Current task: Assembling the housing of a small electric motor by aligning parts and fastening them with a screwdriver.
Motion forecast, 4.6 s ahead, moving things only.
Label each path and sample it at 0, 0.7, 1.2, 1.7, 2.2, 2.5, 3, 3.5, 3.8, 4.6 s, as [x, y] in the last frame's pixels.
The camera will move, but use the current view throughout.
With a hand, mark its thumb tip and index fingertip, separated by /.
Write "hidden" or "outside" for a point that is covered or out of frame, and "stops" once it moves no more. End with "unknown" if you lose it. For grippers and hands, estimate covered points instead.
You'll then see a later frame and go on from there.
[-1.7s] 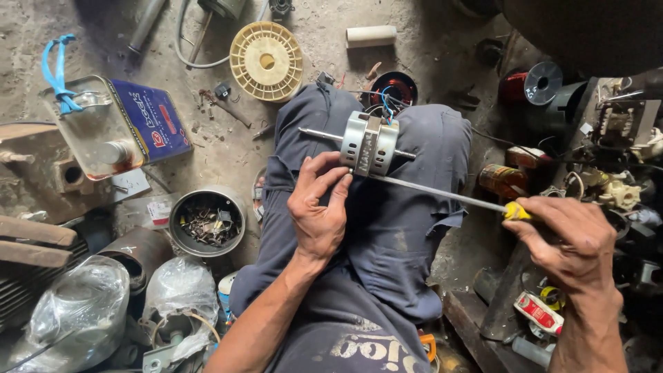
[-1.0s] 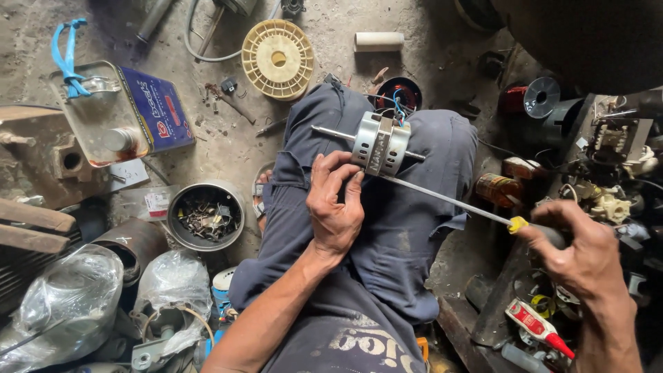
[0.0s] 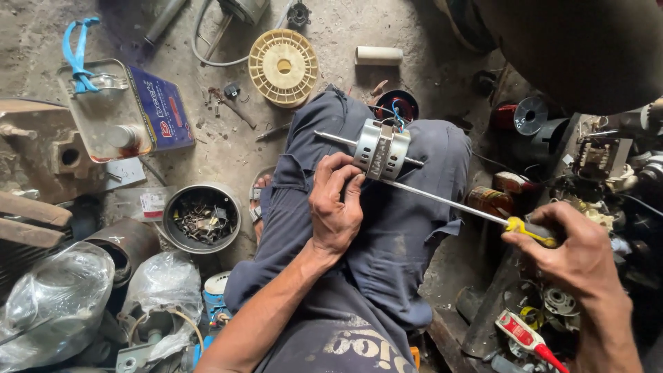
long screwdriver with yellow and grey handle: [481, 213] [477, 208] [475, 203] [474, 201] [474, 201] [473, 205] [468, 208] [470, 204] [465, 208] [453, 236]
left hand: [361, 179]/[359, 174] [361, 176]/[359, 170] [359, 172]/[364, 164] [359, 171]/[362, 165] [358, 173]/[362, 167] [359, 176]/[362, 170] [356, 173]/[360, 168] [355, 173]/[360, 167] [355, 173]/[361, 166] [358, 103]/[375, 123]
right hand: [511, 238]/[539, 220] [509, 235]/[522, 221] [521, 225]/[523, 208] [513, 235]/[528, 204] [514, 232]/[533, 208] [514, 235]/[534, 203] [508, 240]/[527, 204] [507, 238]/[525, 219] [502, 241]/[521, 222] [517, 275]/[500, 271]

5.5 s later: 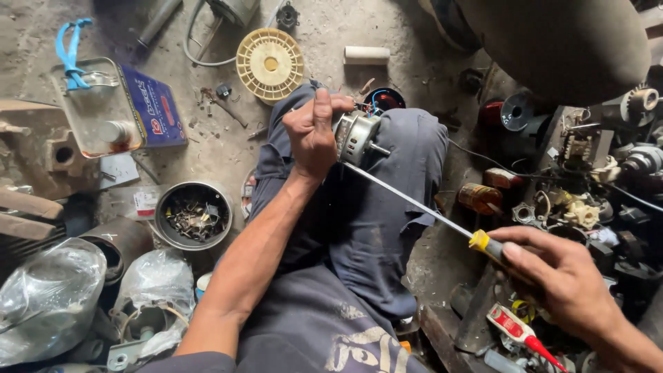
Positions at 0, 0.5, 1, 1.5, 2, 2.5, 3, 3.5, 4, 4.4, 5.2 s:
small silver electric motor: [355, 138] [357, 138] [355, 144] [339, 137] [297, 84] [402, 145] [412, 122] [386, 136] [373, 150] [369, 149] [367, 149]
long screwdriver with yellow and grey handle: [440, 218] [447, 224] [446, 229] [498, 194] [560, 200] [490, 111] [427, 56] [346, 89] [314, 141] [322, 126] [457, 190]
left hand: [326, 94]/[351, 106] [330, 98]/[354, 110] [332, 99]/[349, 110] [368, 125]/[334, 98] [299, 37]/[316, 55] [408, 194]/[382, 110] [401, 126]/[398, 109] [388, 203]/[357, 124] [381, 229]/[340, 153] [339, 201]/[338, 183] [205, 114]/[207, 119]
right hand: [507, 261]/[491, 240] [498, 275]/[487, 240] [509, 272]/[482, 252] [537, 266]/[537, 216] [466, 235]/[468, 260] [426, 200]/[452, 118] [431, 111]/[430, 112] [401, 180]/[380, 124] [409, 155]/[353, 130] [414, 147]/[357, 122] [427, 210]/[442, 198]

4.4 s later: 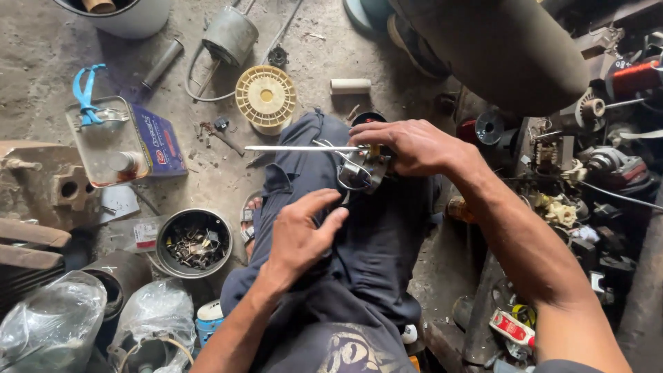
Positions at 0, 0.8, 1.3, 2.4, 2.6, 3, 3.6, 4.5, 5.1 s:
small silver electric motor: [365, 168] [363, 168] [363, 168] [349, 168] stops
long screwdriver with yellow and grey handle: [323, 148] [447, 199] [478, 202] [373, 145] [375, 137] [421, 147] [444, 225] [433, 225] [432, 222]
left hand: [343, 212]/[341, 197] [207, 150]/[209, 154] [202, 148]/[199, 146] [351, 193]/[349, 194] [345, 193]/[345, 193] [360, 174]/[341, 162] [357, 181]/[347, 155] [351, 187]/[342, 167] [347, 189]/[346, 168]
right hand: [405, 161]/[354, 143] [422, 220]/[434, 207] [434, 216]/[433, 227] [368, 187]/[365, 182] [365, 186]/[365, 181] [415, 204]/[417, 173] [464, 256]/[472, 234] [465, 249]/[470, 231] [462, 248]/[466, 229]

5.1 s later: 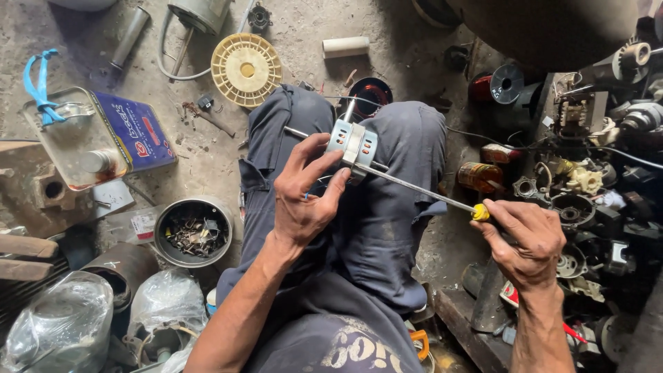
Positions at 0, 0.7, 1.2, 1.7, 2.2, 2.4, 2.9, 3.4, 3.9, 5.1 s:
long screwdriver with yellow and grey handle: [445, 199] [459, 198] [493, 226] [441, 197] [442, 201] [440, 199] [438, 200] [445, 198] [439, 195] [443, 199]
left hand: [346, 177]/[343, 153] [182, 149]/[182, 144] [187, 132]/[189, 131] [184, 87]/[184, 78] [330, 158]/[331, 149] [332, 161]/[333, 151] [330, 162]/[330, 154] [328, 158]/[327, 152] [326, 163]/[332, 148] [331, 163]/[336, 155]
right hand: [479, 226]/[484, 206] [492, 223]/[489, 205] [524, 251]/[521, 229] [478, 225]/[477, 207] [473, 228]/[474, 206] [470, 225]/[473, 203] [469, 230]/[483, 209] [472, 216]/[488, 199] [469, 219]/[479, 200] [475, 228]/[494, 200]

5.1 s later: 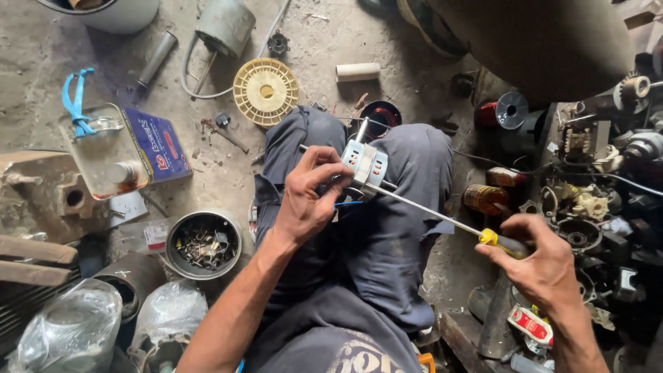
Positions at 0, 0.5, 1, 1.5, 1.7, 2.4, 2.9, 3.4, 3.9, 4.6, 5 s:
long screwdriver with yellow and grey handle: [454, 222] [450, 222] [446, 223] [442, 220] [442, 214] [441, 220] [440, 215] [438, 220] [442, 221] [445, 223] [453, 223]
right hand: [485, 252]/[505, 226] [477, 248]/[489, 235] [476, 257]/[495, 229] [472, 254]/[488, 221] [468, 246]/[493, 209] [462, 250]/[481, 218] [465, 249]/[482, 227] [467, 246]/[479, 232] [475, 244]/[486, 229] [495, 258]/[505, 236] [507, 258]/[519, 242]

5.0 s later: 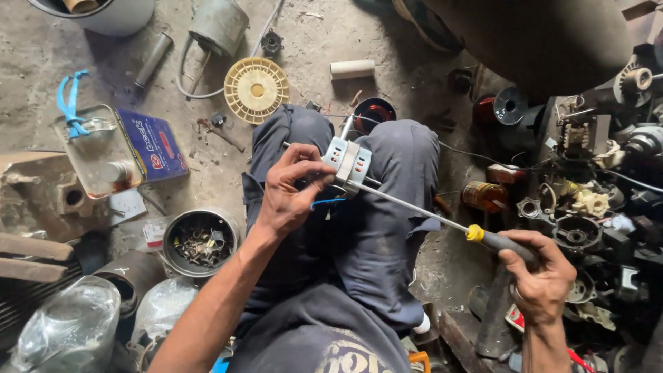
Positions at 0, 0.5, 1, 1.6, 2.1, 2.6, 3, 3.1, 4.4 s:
small silver electric motor: [347, 164] [334, 167] [342, 168] [334, 167] [331, 162] [334, 168] [324, 179] [325, 157] [337, 164]
long screwdriver with yellow and grey handle: [448, 222] [434, 228] [427, 239] [422, 234] [415, 234] [561, 244] [555, 219] [564, 199] [356, 151]
left hand: [332, 181]/[335, 172] [303, 104]/[326, 119] [345, 123]/[346, 151] [344, 127]/[342, 148] [338, 120]/[333, 150] [352, 197]/[318, 157] [349, 194]/[314, 150] [351, 195]/[317, 148] [279, 145]/[281, 149]
right hand: [502, 256]/[514, 239] [492, 264]/[486, 247] [477, 277]/[471, 256] [477, 275]/[464, 260] [467, 270]/[456, 248] [477, 236]/[511, 230] [442, 172]/[459, 167] [453, 174]/[467, 173] [338, 191]/[357, 151]

